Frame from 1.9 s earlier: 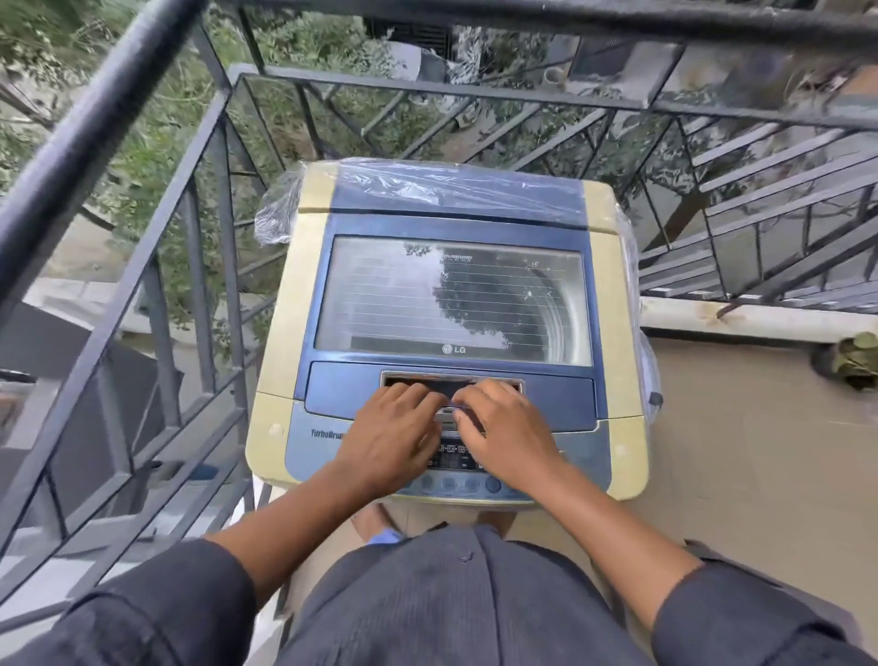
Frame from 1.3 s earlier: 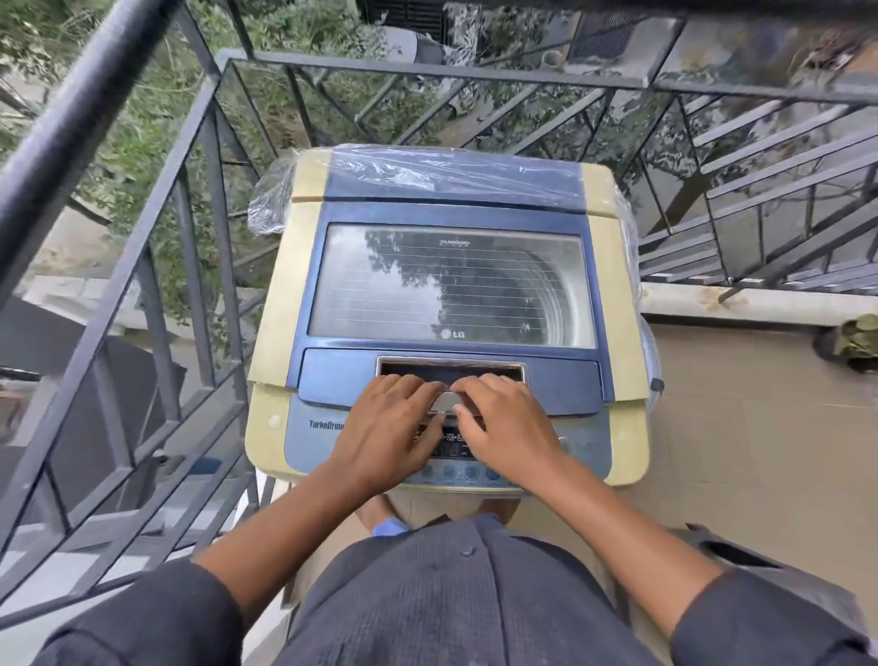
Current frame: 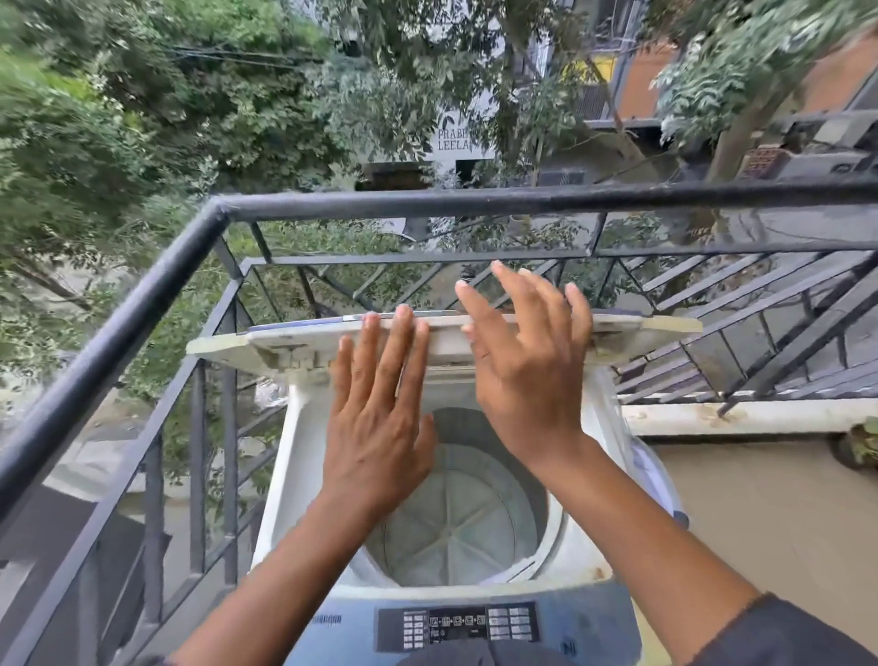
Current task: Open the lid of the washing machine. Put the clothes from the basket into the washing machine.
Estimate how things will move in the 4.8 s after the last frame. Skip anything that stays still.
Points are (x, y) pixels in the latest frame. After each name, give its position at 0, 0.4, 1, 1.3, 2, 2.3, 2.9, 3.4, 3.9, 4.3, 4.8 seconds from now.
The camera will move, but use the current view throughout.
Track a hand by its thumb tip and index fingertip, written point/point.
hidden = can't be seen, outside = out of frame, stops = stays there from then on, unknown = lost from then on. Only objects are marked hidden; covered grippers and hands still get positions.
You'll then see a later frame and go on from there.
washing machine lid with glass window: (446, 343) (442, 318) (441, 287) (441, 284) (441, 289) stops
left hand: (424, 413)/(409, 319) (424, 375)/(410, 274) (420, 299)/(411, 197) (421, 292)/(412, 186) (426, 301)/(412, 197) (435, 315)/(433, 257) (417, 399)/(429, 406) (407, 387)/(421, 394) (408, 385)/(419, 397) (424, 416)/(435, 425) (499, 415)/(508, 419)
right hand: (481, 318)/(473, 283) (473, 359)/(479, 293) (465, 301)/(469, 214) (460, 294)/(465, 204) (466, 296)/(471, 210) (469, 308)/(473, 251) (474, 396)/(470, 406) (470, 390)/(461, 392) (473, 389)/(465, 390) (493, 410)/(486, 414) (575, 436)/(570, 433)

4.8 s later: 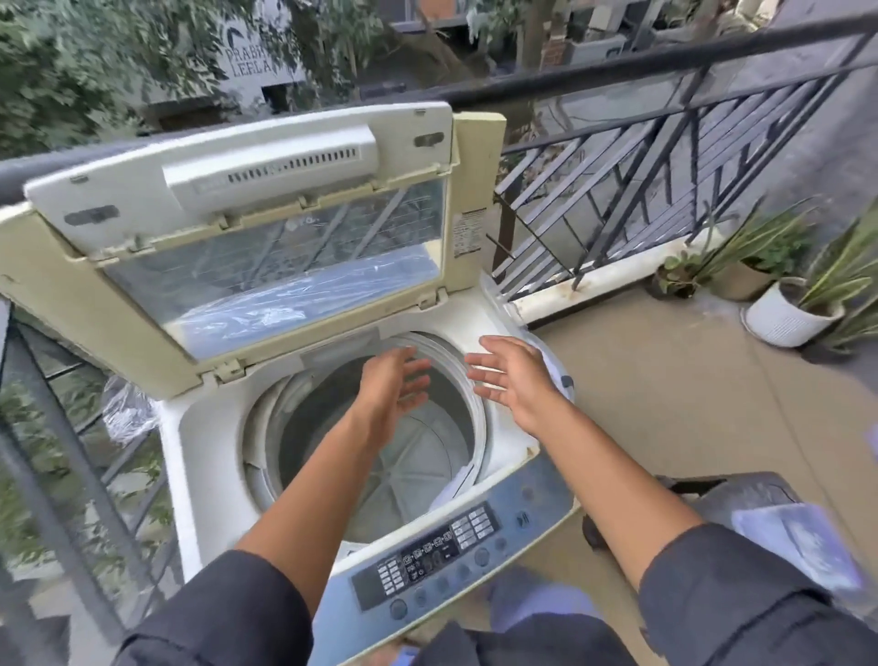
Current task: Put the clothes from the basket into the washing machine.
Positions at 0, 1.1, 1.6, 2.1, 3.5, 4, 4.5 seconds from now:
olive-brown garment: hidden (505, 366) (507, 363) (490, 381) (565, 291) (386, 358) (385, 470)
right hand: (482, 346)/(476, 345) (539, 375)/(538, 378) (518, 386)/(512, 388) (498, 397)/(495, 393) (650, 241)/(629, 245) (497, 321)/(473, 280) (430, 463)/(411, 464)

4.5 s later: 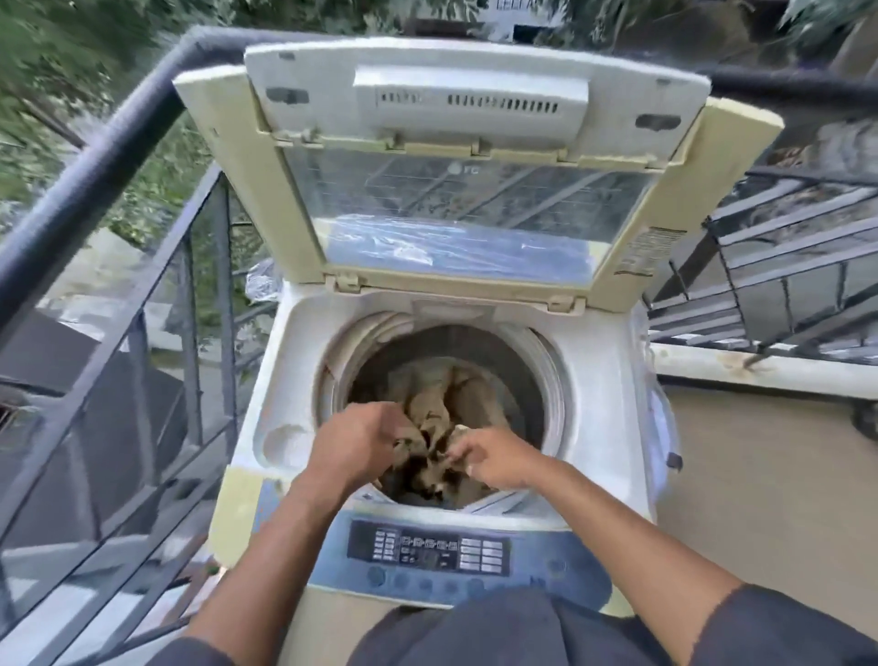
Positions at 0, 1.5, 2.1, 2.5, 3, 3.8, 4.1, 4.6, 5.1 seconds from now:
olive-brown garment: (436, 439) hidden hidden (422, 450) stops
white garment: hidden (591, 430) (620, 410) (670, 405) (751, 339) (494, 334) (412, 362) (442, 425) (442, 425)
left hand: (382, 435)/(402, 424) (631, 425)/(621, 419) (666, 401)/(670, 385) (719, 403)/(698, 361) (866, 327)/outside (473, 339)/(463, 306) (350, 391)/(339, 346) (445, 400)/(461, 383) (707, 366)/(719, 359)
right hand: (475, 465)/(458, 454) (621, 439)/(622, 432) (656, 425)/(669, 431) (800, 361)/(804, 364) outside (620, 337)/(619, 312) (480, 370)/(492, 345) (528, 393)/(519, 383) (748, 416)/(751, 398)

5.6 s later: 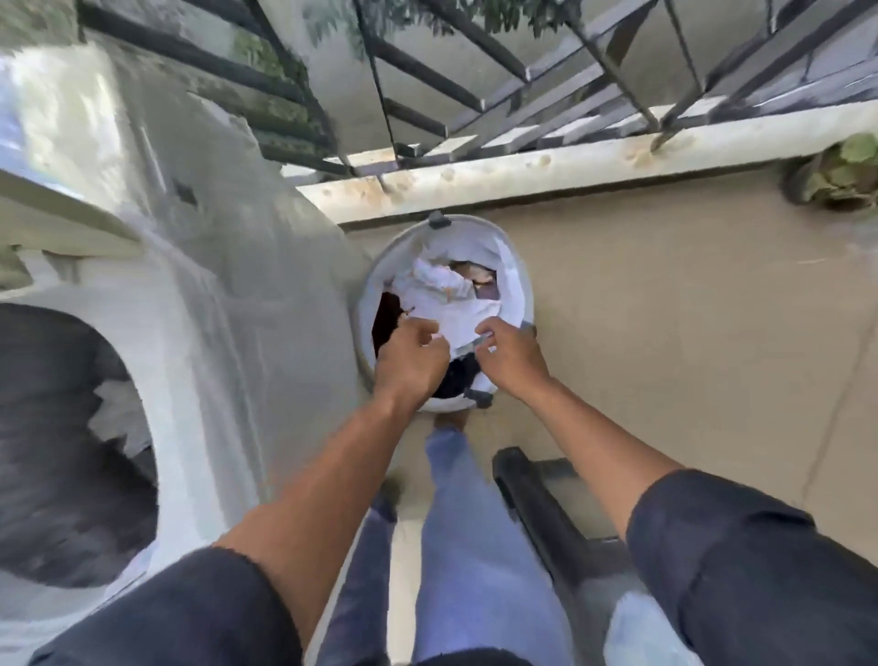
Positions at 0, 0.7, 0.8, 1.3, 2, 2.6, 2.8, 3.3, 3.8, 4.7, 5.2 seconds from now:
white garment: (450, 319) (427, 338) (431, 336) (460, 310) (471, 236) (295, 287) (144, 331) outside (114, 415) stops
left hand: (442, 342)/(440, 329) (417, 350)/(416, 339) (421, 346)/(416, 333) (430, 349)/(403, 284) unknown
right hand: (484, 349)/(477, 335) (461, 338)/(463, 342) (462, 345)/(465, 356) (463, 317)/(463, 336) (597, 446)/(640, 408) unknown

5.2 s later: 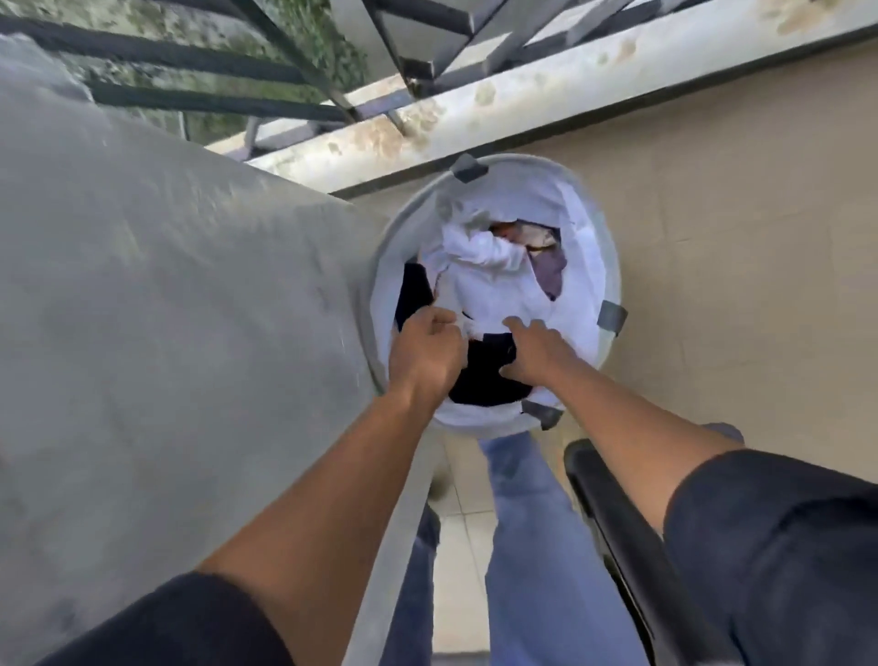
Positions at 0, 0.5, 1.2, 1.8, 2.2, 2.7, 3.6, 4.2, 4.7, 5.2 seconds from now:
black shorts: (483, 373) (474, 375) (467, 488) (364, 665) outside (302, 622) hidden hidden outside hidden
left hand: (446, 331)/(457, 318) (442, 344)/(441, 323) (386, 584)/(387, 439) outside/(135, 575) outside unknown
right hand: (503, 374)/(509, 324) (518, 376)/(510, 380) (496, 659)/outside unknown

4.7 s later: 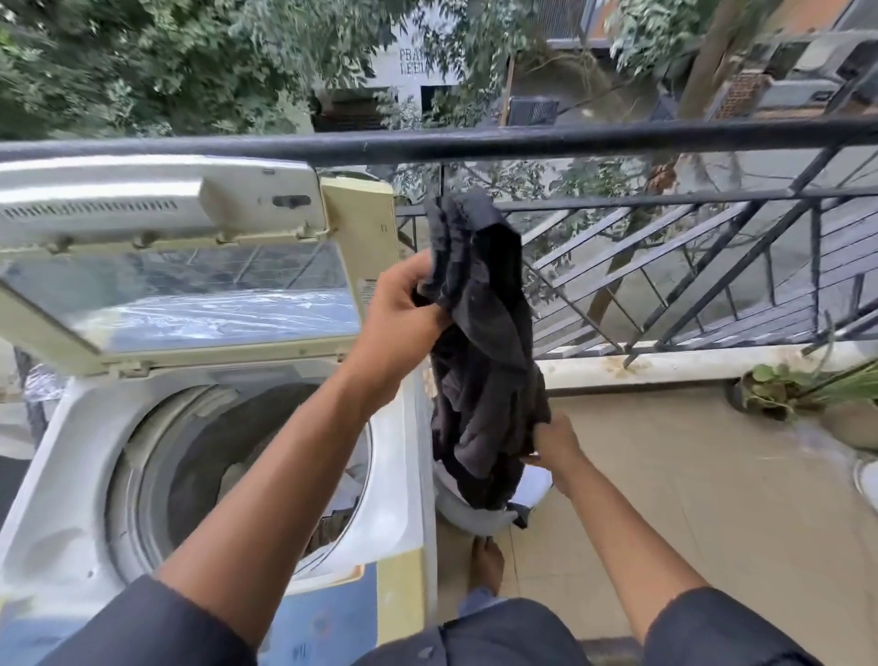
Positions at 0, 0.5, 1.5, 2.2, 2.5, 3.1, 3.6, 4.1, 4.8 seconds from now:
black shorts: (483, 350) (508, 372) (329, 396) (323, 494) stops
white garment: (506, 474) (506, 474) (506, 474) (506, 474) (506, 474) (506, 474) (482, 448) (488, 423) (540, 363)
left hand: (475, 303)/(475, 291) (531, 398)/(521, 343) (249, 432)/(232, 387) (236, 506)/(253, 480) (305, 445)/(321, 427) (505, 408)/(509, 412) (479, 456)/(476, 453) (485, 457)/(485, 450) (498, 380)/(504, 383)
right hand: (530, 433)/(515, 425) (518, 354)/(503, 326) (346, 394)/(336, 364) (304, 462)/(295, 456) (393, 433)/(386, 422) (536, 437)/(526, 431) (494, 457)/(502, 457) (481, 455)/(494, 452) (568, 322)/(559, 313)

